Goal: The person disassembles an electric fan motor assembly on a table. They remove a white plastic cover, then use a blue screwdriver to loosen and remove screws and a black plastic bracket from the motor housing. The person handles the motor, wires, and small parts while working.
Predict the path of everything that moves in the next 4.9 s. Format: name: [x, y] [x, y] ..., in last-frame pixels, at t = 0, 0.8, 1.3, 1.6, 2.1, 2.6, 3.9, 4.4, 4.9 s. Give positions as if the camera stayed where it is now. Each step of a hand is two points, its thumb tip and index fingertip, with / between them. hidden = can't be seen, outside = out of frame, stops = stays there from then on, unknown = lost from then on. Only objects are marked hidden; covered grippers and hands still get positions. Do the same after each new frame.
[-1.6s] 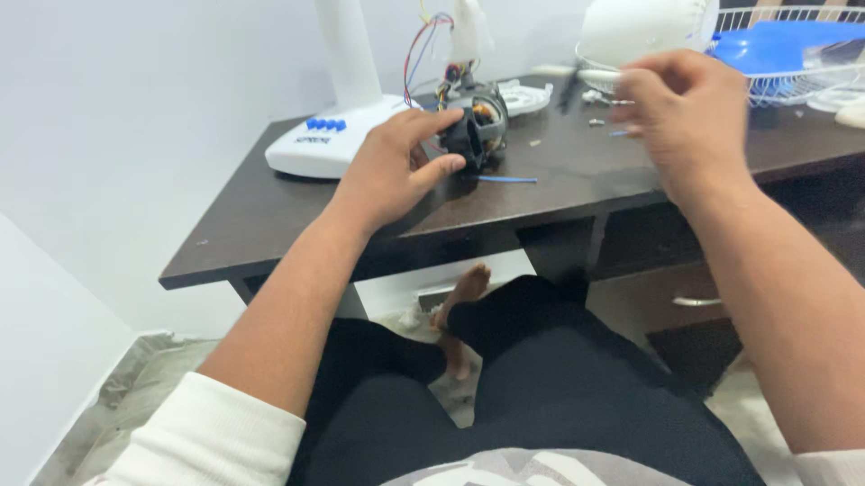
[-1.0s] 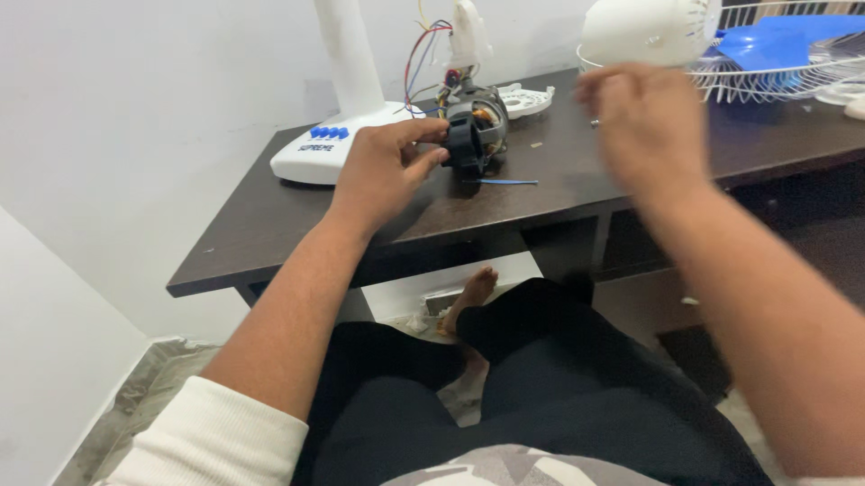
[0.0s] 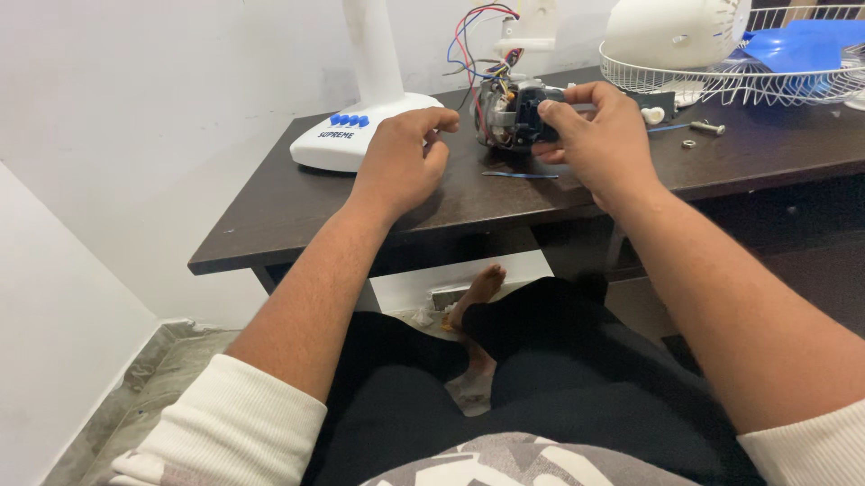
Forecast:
fan motor assembly: [514, 115] [511, 113] [513, 113] [511, 108] [515, 111] [521, 110] [520, 110] [507, 86] [471, 68]
left hand: [436, 144]/[456, 120] [499, 100]/[492, 47] [493, 109]/[485, 47] [490, 108]/[474, 42] [477, 115]/[477, 95] [471, 111]/[456, 58] [513, 116]/[475, 62] [516, 118]/[471, 46] [513, 128]/[449, 39]
right hand: [545, 105]/[557, 100] [532, 113]/[537, 107] [521, 118]/[540, 102] [527, 108]/[543, 81] [531, 144]/[518, 112] [547, 96]/[582, 122] [510, 140]/[562, 124] [485, 128]/[535, 102] [470, 87]/[510, 66]

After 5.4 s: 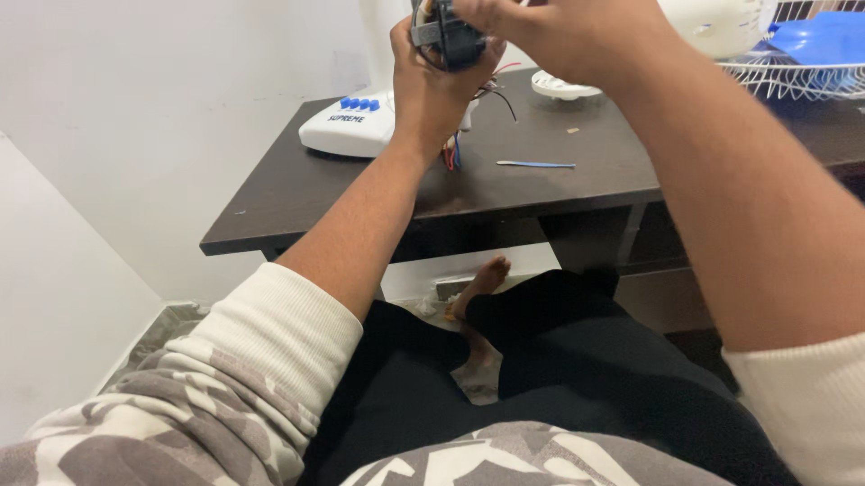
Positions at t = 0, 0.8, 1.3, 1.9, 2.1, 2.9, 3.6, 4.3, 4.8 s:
fan motor assembly: [449, 32] [454, 19] [460, 18] [533, 103] [536, 112] [482, 134] stops
thin blue screwdriver: [537, 165] [536, 161] [578, 179] [632, 111] [627, 111] [550, 170] stops
left hand: [502, 51]/[439, 21] [508, 37]/[424, 14] [513, 30]/[436, 20] [548, 152]/[503, 86] [548, 167]/[509, 85] [495, 192]/[468, 94] stops
right hand: [476, 3]/[499, 14] [544, 211]/[546, 176] [607, 201]/[598, 183] [669, 125]/[653, 134] [667, 116]/[643, 130] [566, 189]/[550, 185] [560, 186]/[541, 186] stops

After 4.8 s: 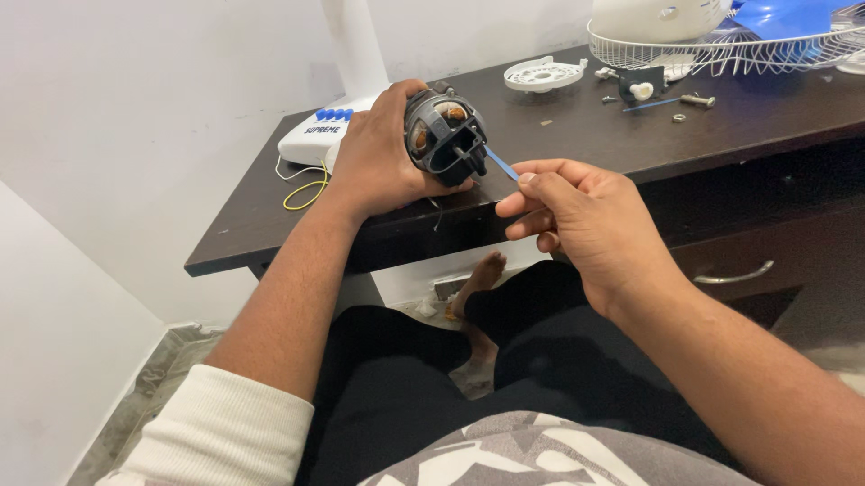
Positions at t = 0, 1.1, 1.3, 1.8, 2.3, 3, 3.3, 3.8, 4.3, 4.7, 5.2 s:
thin blue screwdriver: [504, 165] [497, 149] [502, 148] [519, 140] [509, 156] [509, 158] [493, 147] [517, 150] [505, 146] [511, 150] [509, 156]
right hand: [528, 175]/[510, 181] [511, 135]/[518, 156] [527, 134]/[518, 169] [501, 135]/[515, 140] [498, 154]/[505, 146] [499, 158]/[514, 155] [504, 145]/[511, 158] [499, 147]/[510, 144] [496, 146]/[503, 142] [498, 145]/[500, 140] [519, 159]/[513, 143]

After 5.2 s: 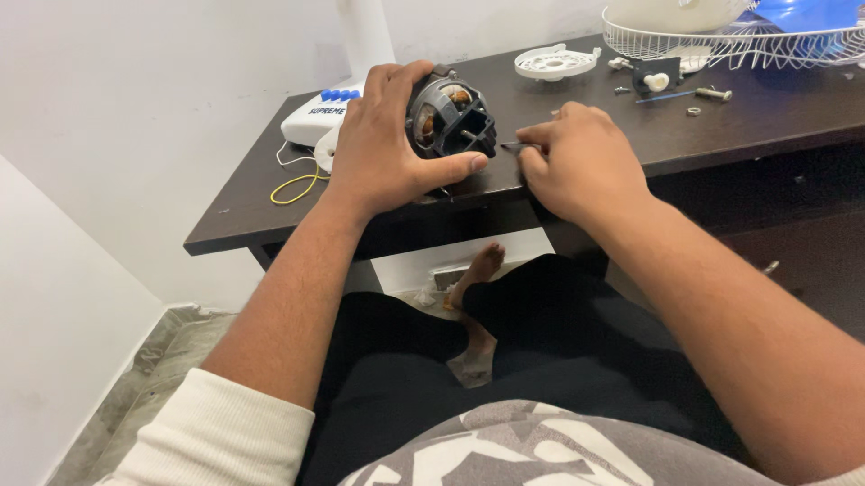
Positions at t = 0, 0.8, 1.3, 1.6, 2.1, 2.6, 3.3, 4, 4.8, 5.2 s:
small metal screw: hidden hidden hidden [494, 127] [496, 124] hidden hidden [684, 93] stops
right hand: [529, 149]/[522, 133] [491, 123]/[499, 138] [495, 122]/[502, 135] [491, 119]/[503, 133] [491, 120]/[504, 139] [642, 91]/[650, 104] [562, 327]/[573, 309] [521, 380]/[544, 392] [454, 398]/[441, 391] [448, 377]/[440, 380]

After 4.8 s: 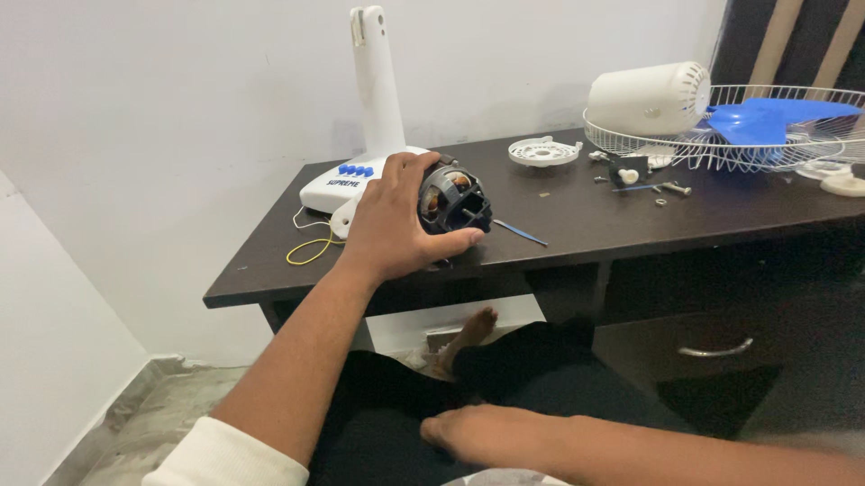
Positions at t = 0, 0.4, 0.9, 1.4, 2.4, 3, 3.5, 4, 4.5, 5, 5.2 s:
thin blue screwdriver: [520, 232] [520, 232] [520, 232] [520, 232] [520, 226] [507, 230] [506, 228] [499, 231] [507, 220] stops
right hand: [448, 459]/[434, 451] [442, 437]/[433, 439] [462, 464]/[437, 420] [454, 425]/[448, 431] [551, 239]/[541, 244] [537, 239]/[526, 249] [522, 238]/[517, 246] [507, 249]/[512, 254] [518, 227]/[520, 231] [519, 223]/[513, 215] [525, 224]/[512, 208]

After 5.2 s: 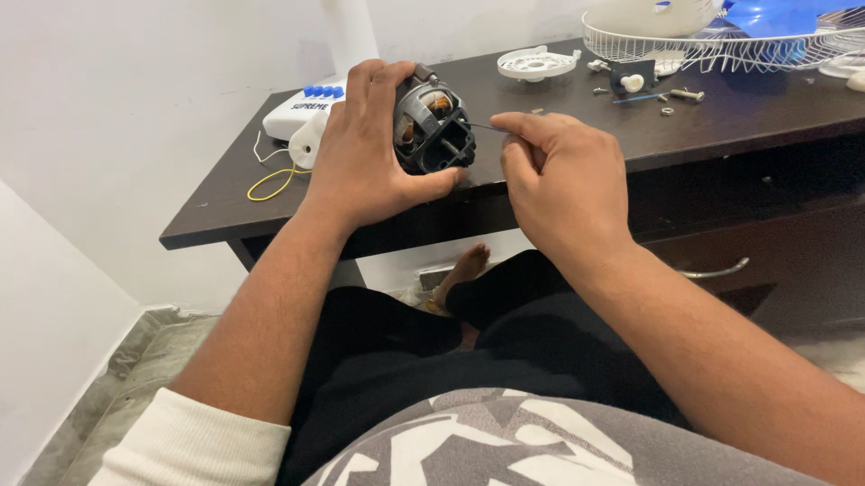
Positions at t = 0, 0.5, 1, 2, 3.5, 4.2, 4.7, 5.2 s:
thin blue screwdriver: [493, 128] [493, 138] [485, 135] [483, 130] [479, 144] [481, 150] [481, 135] [482, 155]
right hand: [513, 138]/[497, 120] [508, 146]/[508, 155] [504, 137]/[484, 143] [496, 140]/[485, 129] [491, 152]/[475, 146] [486, 159]/[485, 162] [499, 149]/[489, 154] [496, 171]/[481, 154]

